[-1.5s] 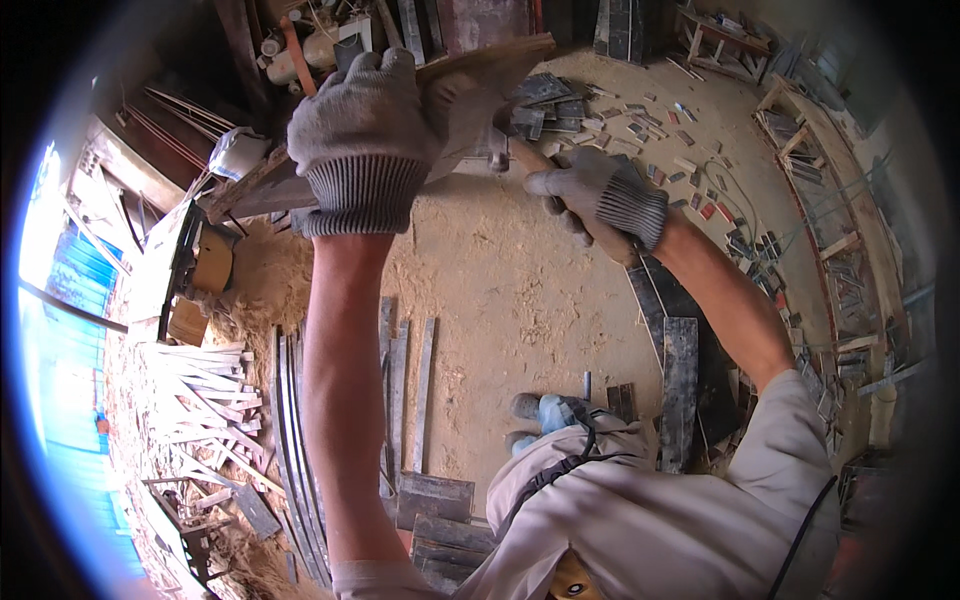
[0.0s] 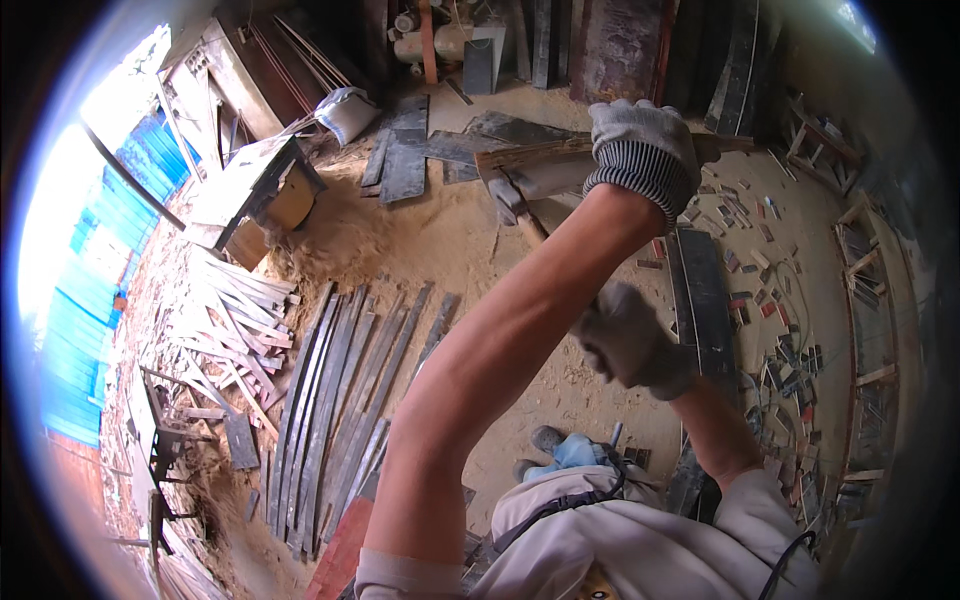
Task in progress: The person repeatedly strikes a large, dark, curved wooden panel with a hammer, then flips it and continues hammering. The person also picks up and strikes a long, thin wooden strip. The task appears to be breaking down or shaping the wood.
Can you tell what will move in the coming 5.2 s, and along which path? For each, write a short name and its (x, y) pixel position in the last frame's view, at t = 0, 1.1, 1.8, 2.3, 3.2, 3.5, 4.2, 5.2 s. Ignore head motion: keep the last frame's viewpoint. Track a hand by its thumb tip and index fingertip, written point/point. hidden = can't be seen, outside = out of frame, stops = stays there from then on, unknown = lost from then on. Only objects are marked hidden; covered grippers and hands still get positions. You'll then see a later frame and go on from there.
claw hammer with wooden handle: (540, 240) (485, 202) (480, 203) (585, 308) (504, 218) (490, 204) (493, 224) (510, 248)
long black panel with whitish edge: (562, 165) (585, 115) (569, 110) (478, 74) (395, 321) (413, 319) (430, 243) (427, 274)
left hand: (683, 144)/(658, 142) (612, 103)/(585, 72) (578, 64)/(546, 38) (420, 21)/(407, 9) (259, 450)/(257, 459) (221, 421)/(220, 433) (265, 319)/(262, 334) (232, 438)/(239, 466)
right hand: (561, 313)/(572, 326) (466, 219)/(474, 240) (485, 225)/(492, 243) (586, 329)/(598, 333) (520, 224)/(500, 221) (490, 204)/(491, 203) (482, 201)/(484, 207) (477, 244)/(484, 252)

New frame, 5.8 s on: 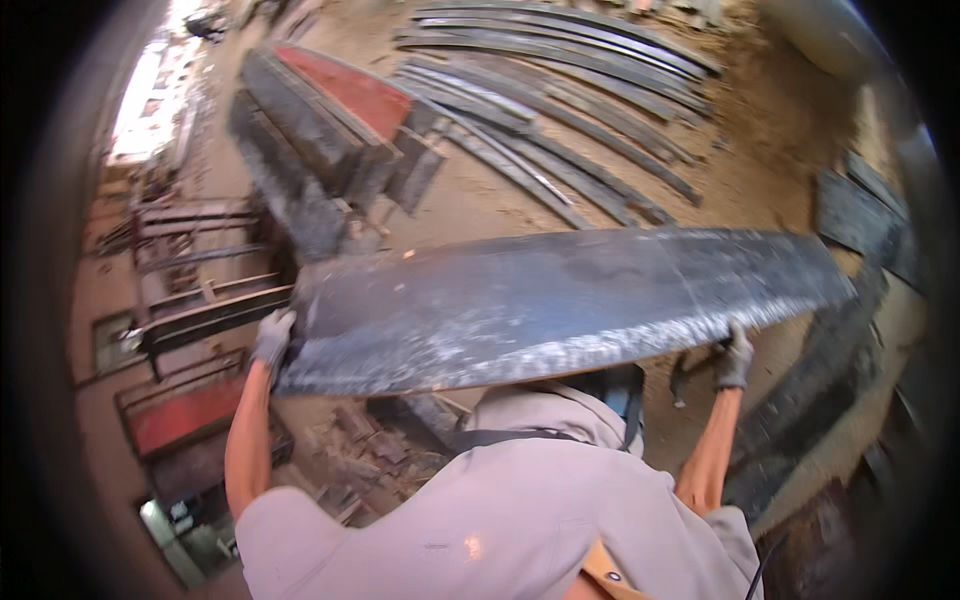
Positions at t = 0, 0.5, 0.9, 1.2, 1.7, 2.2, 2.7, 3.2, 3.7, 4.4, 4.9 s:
claw hammer with wooden handle: (699, 366) (567, 309) (424, 297) (455, 312) (450, 451) (481, 572) (516, 370) (395, 254) (439, 164) (378, 154) (346, 147)
long black panel with whitish edge: (562, 307) (560, 288) (435, 312) (478, 425) (460, 487) (468, 434) stops
long dark panel with rusty streak: (312, 117) (312, 117) (312, 117) (312, 117) (312, 117) (312, 117) (312, 117) (312, 117) (312, 117) (316, 136) (299, 136)
left hand: (290, 314)/(288, 310) (346, 427)/(352, 431) (425, 555)/(433, 554) outside outside/(662, 598) (533, 522)/(527, 507) (503, 350)/(526, 294) (363, 274)/(377, 253) (384, 203)/(379, 195) (360, 205)/(353, 219) (315, 209)/(326, 210)
right hand: (733, 318)/(729, 328) (543, 307)/(564, 316) (410, 313)/(436, 305) (407, 323)/(420, 320) (421, 479)/(420, 463) (487, 588)/(491, 575) (481, 436)/(510, 416) (423, 236)/(387, 199) (434, 184)/(441, 185) (371, 164)/(376, 161) (340, 157)/(348, 158)

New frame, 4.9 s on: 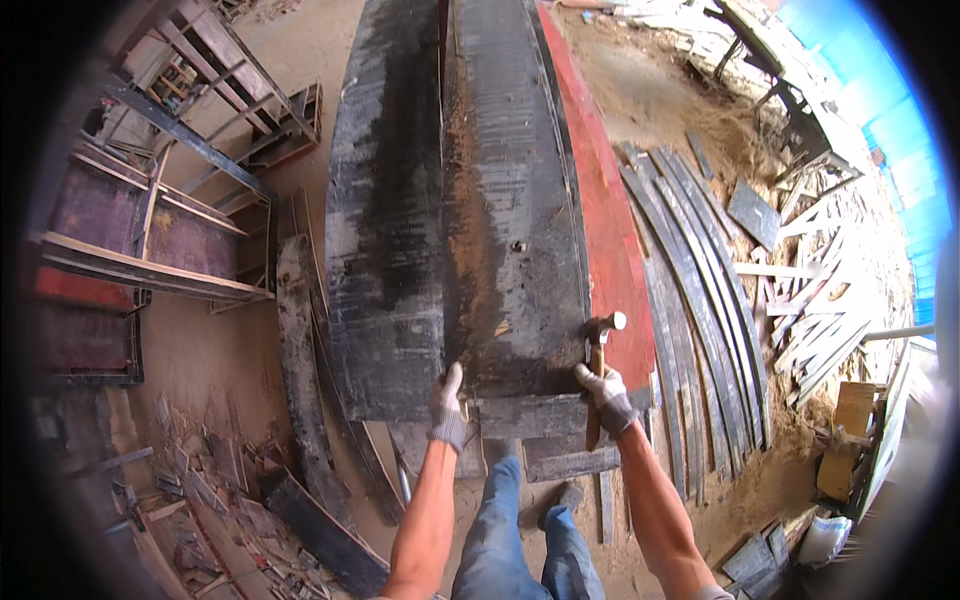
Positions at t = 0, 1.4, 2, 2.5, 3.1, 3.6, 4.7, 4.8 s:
claw hammer with wooden handle: (597, 364) (493, 585) (554, 521) (541, 511) (507, 586) (552, 589) (585, 592) (548, 585)
long dark panel with rusty streak: (510, 187) outside outside outside outside outside outside outside
left hand: (453, 365)/(456, 364) outside outside outside outside outside stops
right hand: (579, 368)/(580, 374) (521, 595)/(515, 579) (557, 525)/(563, 510) (553, 502)/(547, 488) outside/(535, 575) (570, 599)/(586, 581) outside/(586, 587) (564, 599)/(580, 583)

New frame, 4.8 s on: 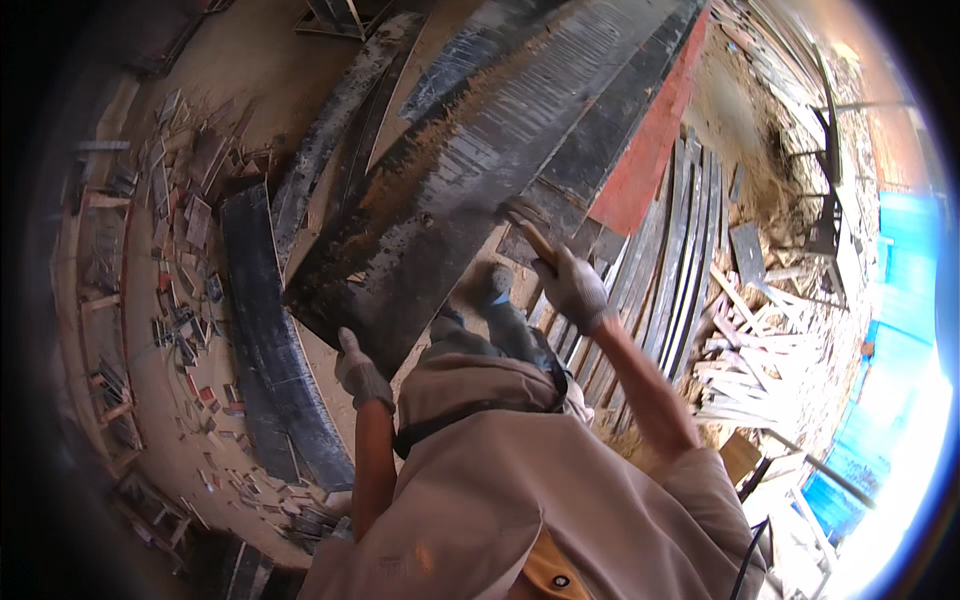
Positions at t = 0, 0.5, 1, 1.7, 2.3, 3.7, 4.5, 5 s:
claw hammer with wooden handle: (537, 243) (574, 243) (529, 209) (514, 215) (521, 220) (565, 239) (556, 218) (535, 200)
long dark panel with rusty streak: (480, 150) (470, 147) (487, 136) (499, 142) (496, 154) (516, 157) (520, 156) (509, 168)
left hand: (345, 326)/(362, 350) (330, 322)/(337, 346) (343, 326)/(353, 344) (357, 345)/(368, 359) (362, 358)/(373, 372) (286, 344)/(293, 352) (512, 234)/(515, 246) (405, 259)/(430, 265)
right hand: (543, 265)/(559, 263) (556, 256)/(567, 238) (520, 210)/(532, 208) (502, 219)/(515, 217) (517, 218)/(528, 216) (550, 239)/(552, 253) (557, 213)/(536, 227) (526, 197)/(515, 211)

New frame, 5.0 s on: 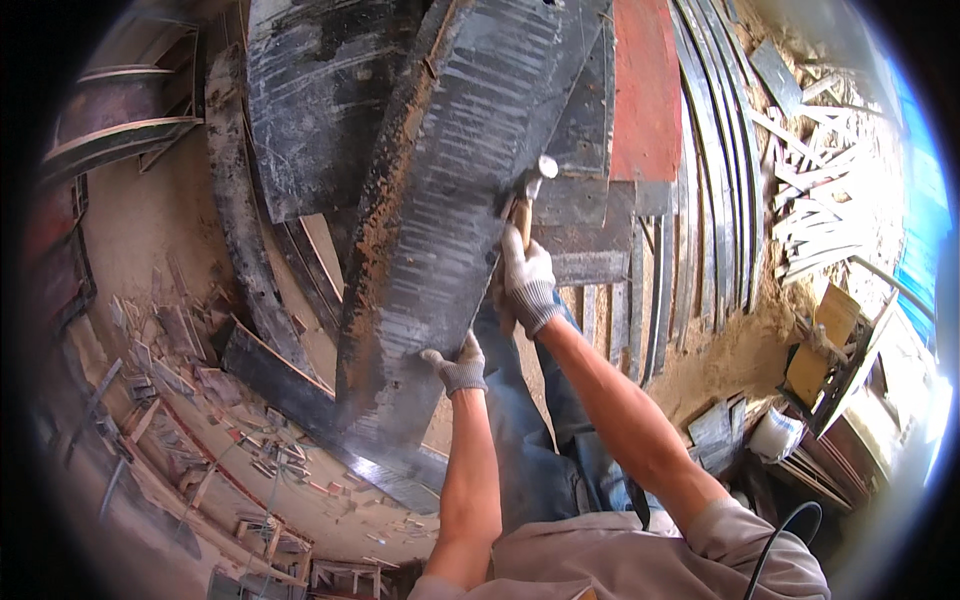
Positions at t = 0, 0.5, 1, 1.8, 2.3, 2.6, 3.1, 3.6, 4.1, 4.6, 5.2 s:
claw hammer with wooden handle: (522, 217) (518, 258) (564, 258) (576, 276) (557, 272) (572, 266) (595, 249) (483, 209) (587, 249) (579, 208) (539, 252)
long dark panel with rusty streak: (458, 157) (461, 160) (466, 164) (456, 179) (453, 179) (452, 192) (430, 190) (408, 183) (458, 118) (497, 87) (524, 115)
left hand: (413, 352)/(445, 330) (417, 352)/(440, 335) (415, 348)/(442, 326) (420, 350)/(441, 332) (422, 348)/(439, 330) (426, 346)/(443, 329) (395, 381)/(410, 368) (366, 383)/(378, 374) (407, 379)/(421, 367) (419, 374)/(437, 364) (382, 408)/(398, 402)
right hand: (507, 224)/(503, 248) (510, 266)/(514, 250) (546, 287)/(556, 288) (550, 277)/(562, 263) (548, 285)/(553, 266) (548, 271)/(563, 258) (597, 257)/(617, 251) (496, 212)/(530, 188) (560, 260)/(558, 263) (550, 195)/(551, 206) (509, 255)/(521, 258)

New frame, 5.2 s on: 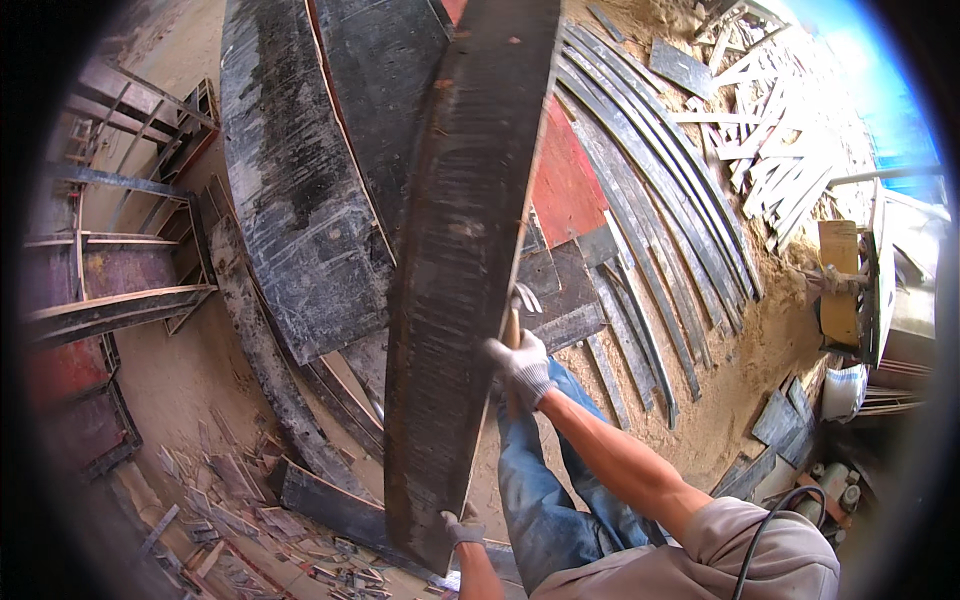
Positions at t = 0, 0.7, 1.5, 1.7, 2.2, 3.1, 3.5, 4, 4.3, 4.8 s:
claw hammer with wooden handle: (513, 330) (607, 306) (531, 284) (533, 280) (507, 286) (610, 265) (618, 263) (580, 234) (565, 233) (589, 226)
long dark panel with rusty streak: (465, 225) (504, 210) (515, 193) (515, 192) (510, 194) (497, 220) (493, 224) (483, 234) stops
left hand: (436, 507)/(449, 499) (429, 353)/(402, 346) (484, 238)/(469, 208) (485, 239)/(469, 209) (486, 237)/(473, 207) (445, 361)/(476, 373) (424, 373)/(449, 363) (430, 373)/(454, 364) (435, 373)/(457, 360) (443, 375)/(461, 364)
right hand: (488, 341)/(502, 340) (598, 293)/(589, 303) (528, 264)/(513, 275) (525, 263)/(520, 276) (494, 270)/(502, 277) (590, 277)/(598, 278) (600, 258)/(591, 273) (576, 243)/(584, 255) (565, 241)/(577, 247) (578, 242)/(579, 226)

